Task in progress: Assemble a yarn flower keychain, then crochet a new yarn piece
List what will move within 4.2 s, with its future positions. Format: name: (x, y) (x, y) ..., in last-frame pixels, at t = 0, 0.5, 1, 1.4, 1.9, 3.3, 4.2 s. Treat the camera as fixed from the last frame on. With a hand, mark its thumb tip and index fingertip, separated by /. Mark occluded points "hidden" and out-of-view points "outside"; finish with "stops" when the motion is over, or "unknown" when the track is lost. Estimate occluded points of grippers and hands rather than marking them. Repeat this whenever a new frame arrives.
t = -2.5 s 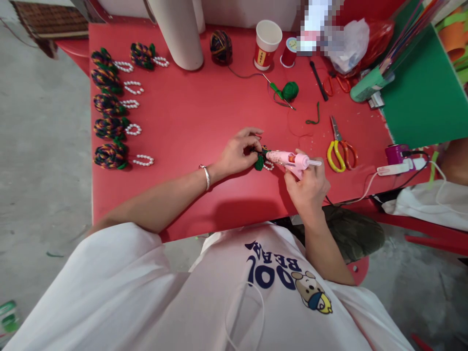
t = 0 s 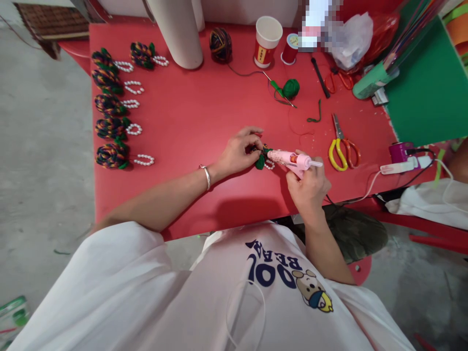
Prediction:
pink hot glue gun: (294, 160) (295, 163) (294, 159) (296, 164) (293, 160) (295, 160) (293, 173)
left hand: (256, 152)/(260, 153) (256, 152)/(260, 153) (256, 152)/(260, 153) (256, 152)/(260, 153) (256, 152)/(260, 153) (254, 148)/(264, 141) (254, 151)/(264, 144)

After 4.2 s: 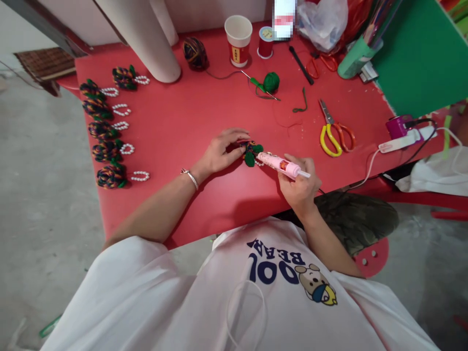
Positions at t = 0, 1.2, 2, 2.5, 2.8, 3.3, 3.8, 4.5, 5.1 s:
pink hot glue gun: (284, 167) (284, 169) (333, 125) (359, 101) stops
left hand: (242, 151)/(251, 142) (245, 148)/(252, 141) (244, 137)/(247, 136) (243, 136)/(244, 134) (241, 141)/(240, 138) (234, 149)/(238, 141) (233, 150)/(238, 141) (242, 159)/(250, 140) (250, 161)/(256, 135)

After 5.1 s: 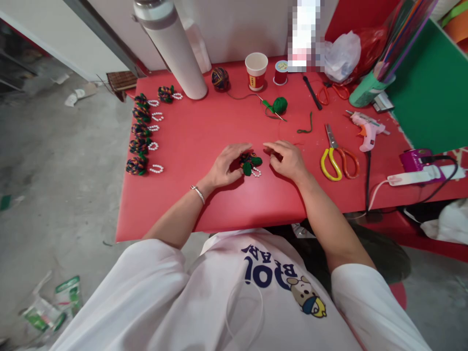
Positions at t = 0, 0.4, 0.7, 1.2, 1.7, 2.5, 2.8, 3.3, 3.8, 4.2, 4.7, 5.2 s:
yarn flower keychain with green leaves and bead loop: (249, 164) (250, 163) (250, 163) (244, 165) (240, 165) (203, 165) (196, 159) (186, 119) (184, 116) stops
left hand: (247, 171)/(255, 149) (245, 179)/(258, 148) (239, 167)/(258, 147) (236, 171)/(249, 149) (232, 174)/(241, 149) (199, 177)/(196, 151) (193, 172)/(190, 148) (190, 126)/(184, 99) (205, 126)/(207, 116) (250, 119)/(251, 117) (253, 117)/(255, 120) unknown
right hand: (273, 155)/(260, 146) (275, 155)/(263, 144) (275, 155)/(263, 143) (275, 154)/(263, 144) (275, 155)/(264, 145) (274, 155)/(264, 145) (274, 155)/(265, 146) (275, 155)/(266, 146) (274, 155)/(264, 146) (273, 155)/(263, 150) (271, 153)/(264, 149) (253, 136)/(252, 131)

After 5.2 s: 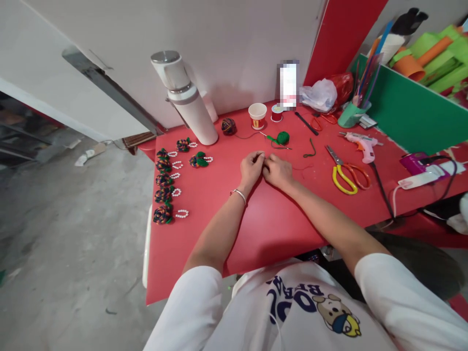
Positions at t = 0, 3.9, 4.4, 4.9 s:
green yarn ball: (283, 137) (288, 120) stops
right hand: (266, 167)/(262, 163) (280, 127)/(279, 125) (277, 146)/(275, 143) (283, 143)/(282, 146)

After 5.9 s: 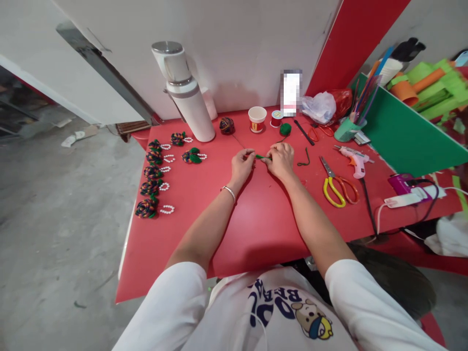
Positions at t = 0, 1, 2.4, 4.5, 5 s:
crochet hook with green grip: (261, 158) (258, 154) (289, 134) (277, 147) (277, 148)
right hand: (262, 156)/(265, 158) (263, 150)/(259, 153) (282, 138)/(281, 140) (266, 152)/(265, 149) (265, 152)/(264, 149)

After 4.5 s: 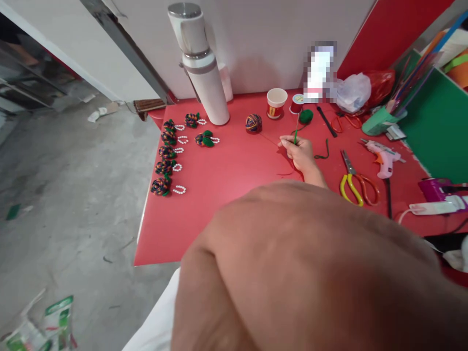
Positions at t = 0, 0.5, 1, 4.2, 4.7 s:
crochet hook with green grip: (296, 137) (296, 138) (297, 137) (269, 132) (272, 179)
right hand: (283, 142)/(283, 138) (283, 142)/(282, 138) (282, 140)/(281, 139) (253, 134)/(257, 135) (255, 182)/(263, 190)

